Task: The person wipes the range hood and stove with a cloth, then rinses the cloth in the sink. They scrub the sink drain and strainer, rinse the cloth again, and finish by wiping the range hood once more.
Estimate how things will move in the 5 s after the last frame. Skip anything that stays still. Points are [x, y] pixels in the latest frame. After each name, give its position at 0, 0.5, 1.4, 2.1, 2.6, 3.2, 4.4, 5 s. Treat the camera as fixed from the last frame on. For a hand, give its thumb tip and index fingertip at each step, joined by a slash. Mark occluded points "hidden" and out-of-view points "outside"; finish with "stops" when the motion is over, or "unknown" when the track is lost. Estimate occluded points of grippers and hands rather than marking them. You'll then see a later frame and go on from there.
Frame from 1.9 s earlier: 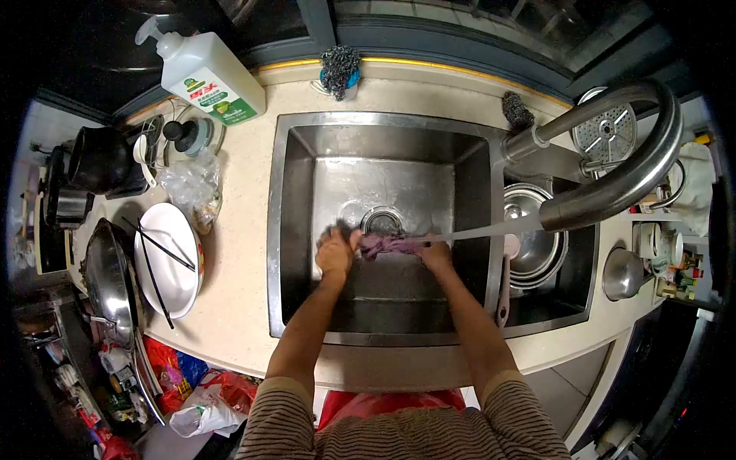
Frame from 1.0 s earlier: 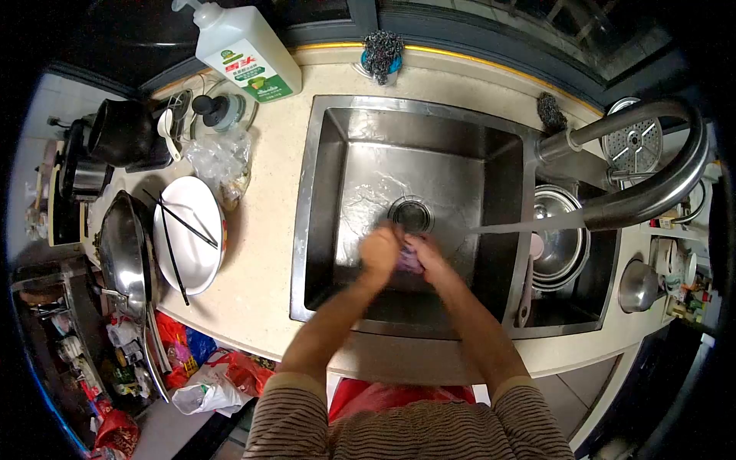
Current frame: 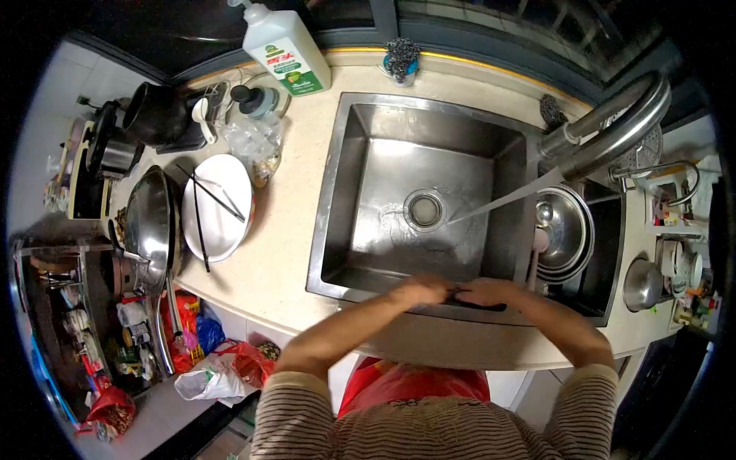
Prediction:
purple cloth: [462, 297] [351, 299] [502, 245] [464, 218] [457, 222] [465, 239] [463, 245] [617, 241]
left hand: [437, 290]/[435, 290] [348, 316]/[356, 301] [500, 236]/[505, 234] [471, 205]/[468, 214] [444, 203]/[456, 214] [471, 211]/[472, 215] [473, 258]/[473, 243] [608, 238]/[607, 237]
right hand: [451, 296]/[450, 293] [384, 324]/[366, 311] [511, 238]/[511, 227] [463, 203]/[463, 205] [449, 236]/[455, 231] [469, 210]/[468, 198] [469, 220]/[470, 215] [620, 256]/[623, 246]

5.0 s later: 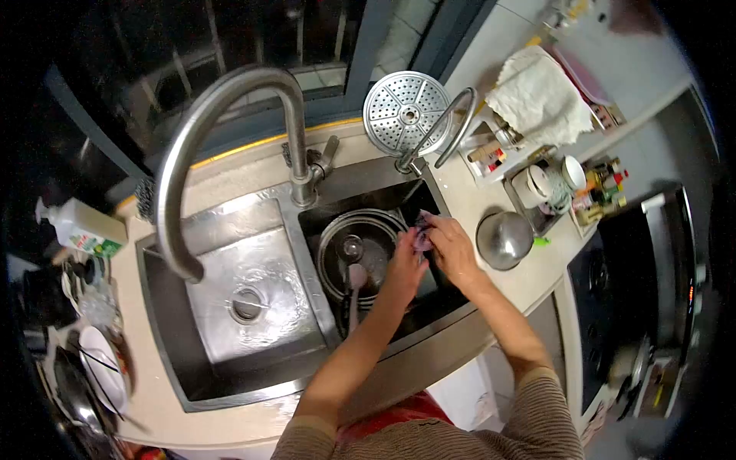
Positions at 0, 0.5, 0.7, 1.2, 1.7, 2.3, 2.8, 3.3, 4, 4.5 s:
purple cloth: [422, 233] [410, 195] [413, 201] [412, 198] [411, 194] [313, 221] [334, 172] [345, 174] [316, 311] [216, 380]
left hand: [405, 240]/[415, 233] [396, 199]/[410, 197] [405, 213]/[419, 206] [416, 228]/[431, 221] [391, 188]/[411, 186] [321, 230]/[316, 221] [340, 208]/[334, 184] [348, 207]/[347, 182] [309, 346]/[313, 338] [220, 401]/[218, 397]
right hand: [432, 246]/[428, 235] [420, 215]/[412, 203] [424, 226]/[415, 212] [437, 241]/[430, 231] [414, 212]/[408, 201] [314, 223]/[306, 226] [341, 183]/[337, 170] [354, 188]/[352, 173] [327, 340]/[317, 326] [232, 395]/[225, 392]

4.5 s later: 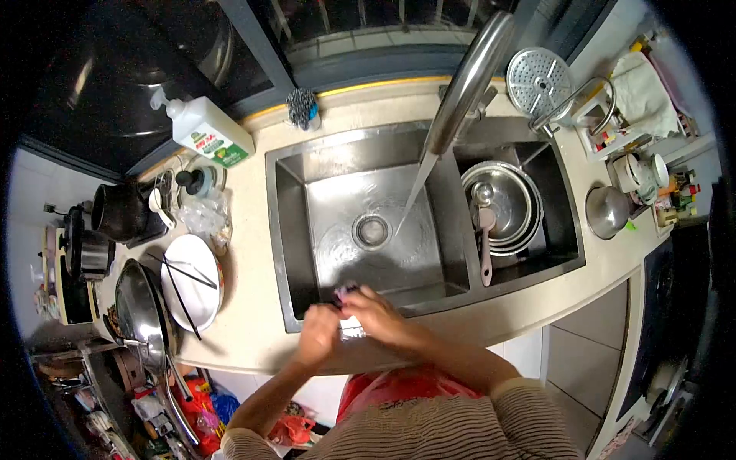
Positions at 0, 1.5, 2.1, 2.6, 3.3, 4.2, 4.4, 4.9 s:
purple cloth: [344, 297] [391, 224] [413, 239] [416, 242] [409, 240] [428, 227] [483, 246] [460, 207]
left hand: [342, 320]/[341, 316] [382, 210]/[397, 214] [412, 213]/[420, 218] [434, 257]/[430, 244] [420, 238]/[419, 222] [451, 238]/[435, 230] [477, 249]/[471, 231] [461, 192]/[450, 184]
right hand: [359, 314]/[351, 310] [399, 222]/[396, 219] [411, 209]/[402, 203] [405, 227]/[397, 218] [402, 211]/[393, 202] [428, 196]/[427, 193] [491, 111]/[492, 108] [479, 169]/[479, 153]

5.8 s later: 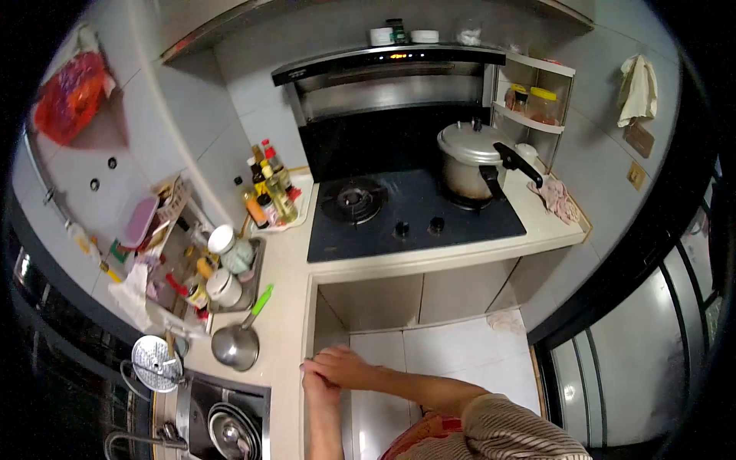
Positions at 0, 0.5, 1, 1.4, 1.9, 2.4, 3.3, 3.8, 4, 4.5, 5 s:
purple cloth: [298, 361] [376, 238] [394, 98] [397, 93] [422, 81] [419, 52] [331, 235] [293, 422] outside outside hidden
left hand: [308, 357]/[324, 354] [359, 230]/[366, 228] [391, 84]/[393, 86] [391, 81]/[393, 82] [407, 79]/[406, 81] [351, 112]/[351, 114] [313, 240]/[317, 238] outside outside outside unknown
right hand: [320, 375]/[311, 365] [414, 210]/[412, 190] [416, 82]/[417, 67] [410, 79]/[410, 70] [430, 77]/[427, 72] [415, 52]/[417, 51] [321, 206]/[315, 200] unknown

